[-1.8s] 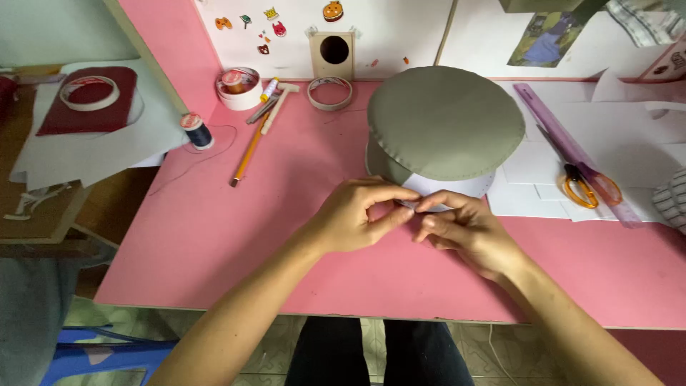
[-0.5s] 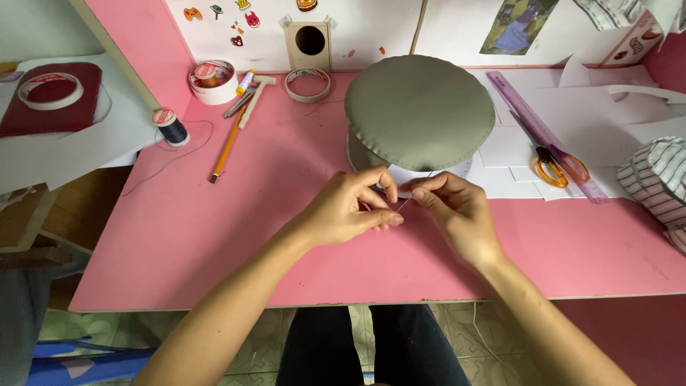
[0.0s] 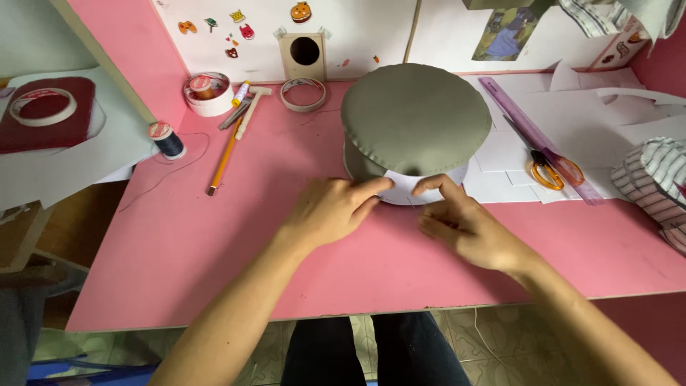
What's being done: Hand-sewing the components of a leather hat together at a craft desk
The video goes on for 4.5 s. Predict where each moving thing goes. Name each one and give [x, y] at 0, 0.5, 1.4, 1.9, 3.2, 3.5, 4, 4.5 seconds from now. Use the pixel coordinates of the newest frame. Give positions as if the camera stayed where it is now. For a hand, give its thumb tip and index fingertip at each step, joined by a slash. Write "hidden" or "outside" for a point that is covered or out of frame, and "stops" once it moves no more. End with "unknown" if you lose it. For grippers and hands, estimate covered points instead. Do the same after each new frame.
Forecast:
olive-green leather hat with white lining: [414, 133] [403, 76] [434, 99] [424, 100] [420, 101] [421, 101] [420, 104] [418, 108]
sewing needle with thread: [414, 206] [423, 144] [427, 112] [415, 147] [409, 155] stops
left hand: [373, 201]/[388, 185] [365, 121]/[358, 110] [396, 150]/[400, 142] [391, 147]/[393, 151] [392, 152]/[390, 159] stops
right hand: [427, 224]/[413, 199] [430, 141]/[407, 143] [436, 110]/[429, 105] [419, 140]/[415, 140] [414, 147]/[408, 146] [414, 148]/[408, 147] [413, 148]/[409, 149] [414, 149]/[410, 153]

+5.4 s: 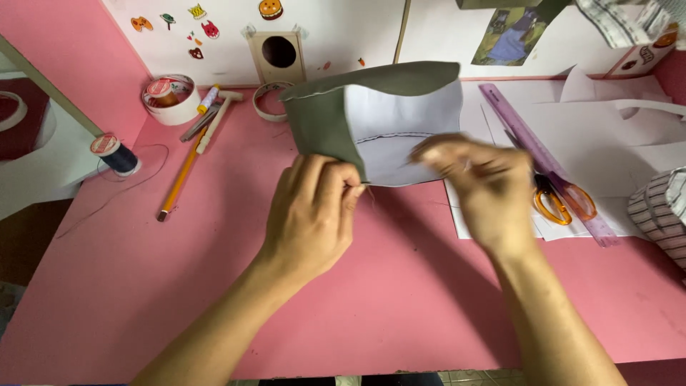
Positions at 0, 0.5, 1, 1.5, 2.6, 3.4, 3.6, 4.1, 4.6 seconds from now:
olive-green leather hat with white lining: [377, 122] [343, 92] [369, 98] [365, 97] [365, 102] stops
sewing needle with thread: [377, 177] [378, 164] [364, 171] stops
left hand: [356, 184]/[349, 190] [327, 157]/[324, 160] [346, 170]/[345, 179] [344, 172]/[348, 182] [349, 172]/[344, 170] [349, 172]/[345, 172] [348, 172]/[345, 172] stops
right hand: [425, 149]/[415, 159] [388, 178]/[392, 170] [379, 171]/[373, 162] [370, 170]/[366, 165] [375, 172]/[368, 171] [375, 173]/[368, 174] [375, 172]/[368, 176] stops

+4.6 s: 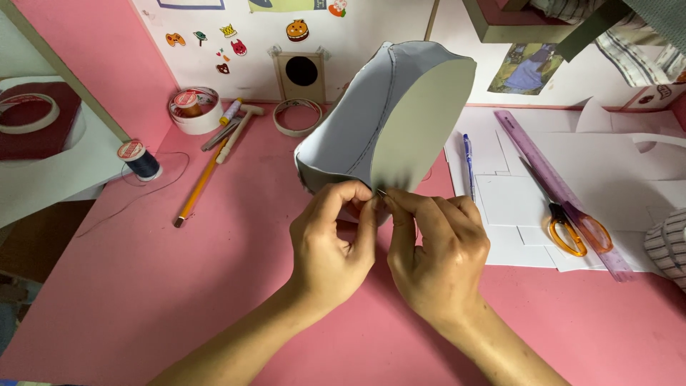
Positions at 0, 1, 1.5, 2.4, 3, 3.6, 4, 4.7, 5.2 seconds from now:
olive-green leather hat with white lining: [387, 125] [349, 134] [344, 143] [316, 155] [375, 151] [366, 156] [393, 155] [396, 162] [404, 166]
sewing needle with thread: [382, 192] [428, 185] [430, 185] [396, 229] [330, 34] hidden hidden [333, 203] [336, 213]
left hand: [371, 196]/[371, 197] [398, 221]/[409, 233] [423, 237]/[440, 247] [369, 223]/[380, 206] [308, 34]/[283, 80] [288, 181]/[292, 182] [335, 200]/[333, 198] [341, 213]/[351, 210] [346, 221]/[353, 222]
right hand: [401, 196]/[391, 200] [438, 177]/[430, 161] [438, 165]/[434, 172] [412, 210]/[412, 225] [529, 145]/[521, 130] [404, 248]/[412, 239] [352, 215]/[353, 193] [345, 203]/[332, 196] [337, 198]/[335, 197]

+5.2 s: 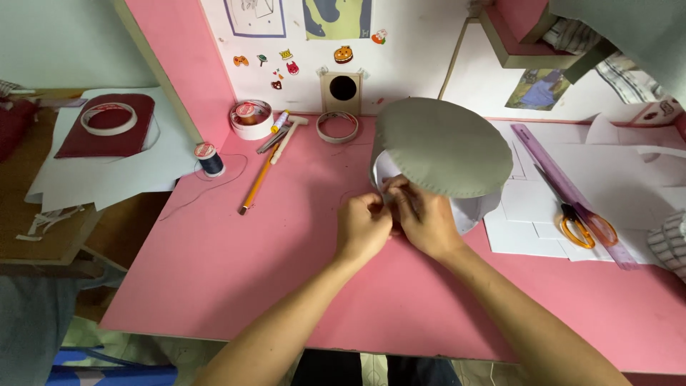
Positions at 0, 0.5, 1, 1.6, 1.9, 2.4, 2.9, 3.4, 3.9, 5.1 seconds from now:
olive-green leather hat with white lining: [442, 163] [430, 164] [435, 166] [428, 161] [418, 154] [425, 145] [436, 159] stops
sewing needle with thread: [386, 199] [403, 181] [512, 236] [407, 209] [384, 191] [377, 164] [379, 193] stops
left hand: [391, 208]/[396, 209] [385, 203]/[385, 210] [385, 204]/[386, 216] [368, 197]/[375, 203] [372, 196]/[371, 208] [377, 217]/[382, 225] [360, 203]/[361, 216] [359, 198]/[358, 211] [358, 195]/[361, 212] [361, 188]/[363, 207]
right hand: [388, 186]/[385, 187] [406, 178]/[400, 186] [524, 236]/[527, 241] [414, 214]/[407, 210] [392, 194]/[382, 194] [383, 172]/[374, 159] [371, 185]/[383, 178] [382, 193]/[379, 195] stops

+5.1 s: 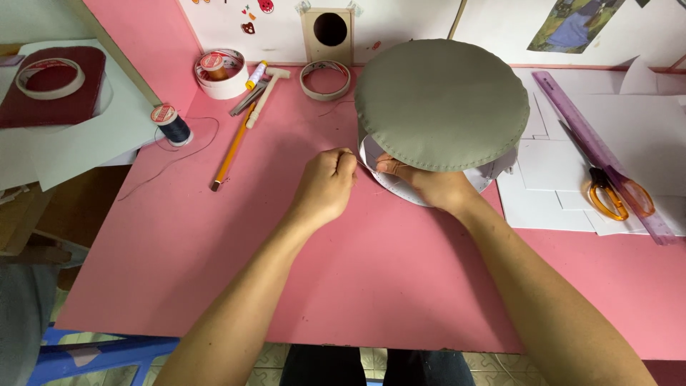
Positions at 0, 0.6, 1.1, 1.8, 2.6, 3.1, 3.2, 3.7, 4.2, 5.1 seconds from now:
sewing needle with thread: [376, 165] [377, 165] [371, 170] [379, 167] [381, 170] [380, 173] [380, 174] [378, 173] [377, 174] [393, 167]
left hand: [351, 159]/[355, 181] [352, 161]/[353, 181] [357, 163]/[350, 177] [354, 159]/[343, 186] [371, 172]/[360, 179] [369, 176]/[356, 190] [370, 178]/[356, 193] [369, 175]/[356, 192] [370, 168]/[356, 184] [385, 172]/[387, 171]
right hand: [377, 163]/[374, 165] [380, 165]/[376, 165] [376, 173]/[374, 173] [370, 163]/[385, 151] [366, 161]/[383, 159] [370, 166]/[379, 162] [371, 168]/[379, 164] [372, 170]/[374, 168] [370, 171]/[373, 175] [404, 158]/[392, 148]

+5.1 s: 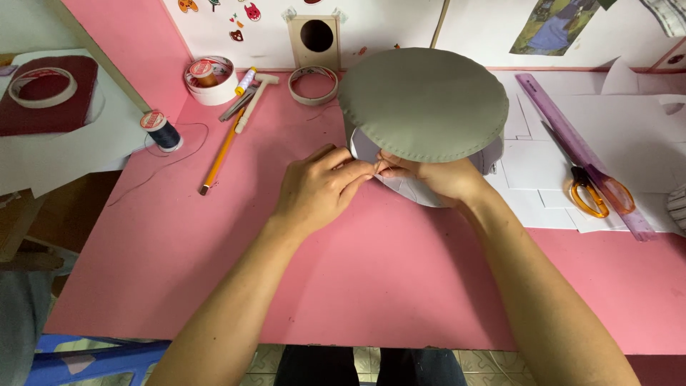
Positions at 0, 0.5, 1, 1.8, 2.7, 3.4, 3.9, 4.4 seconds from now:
olive-green leather hat with white lining: [423, 122] [415, 126] [417, 127] [387, 83] [391, 90] [406, 120] [423, 129] [429, 124]
sewing needle with thread: [376, 169] [372, 171] [371, 184] [334, 149] [341, 154] [457, 239] [409, 220] [389, 177]
left hand: [366, 174]/[368, 173] [359, 171]/[363, 168] [359, 180]/[361, 178] [336, 151]/[334, 147] [332, 152]/[333, 143] [346, 169]/[342, 170] [371, 202]/[372, 200] [374, 203]/[380, 202]
right hand: [386, 160]/[375, 150] [374, 160]/[378, 142] [367, 165]/[374, 162] [367, 155]/[345, 149] [360, 166]/[355, 172] [467, 251]/[467, 255] [424, 234]/[401, 213] [398, 174]/[384, 171]

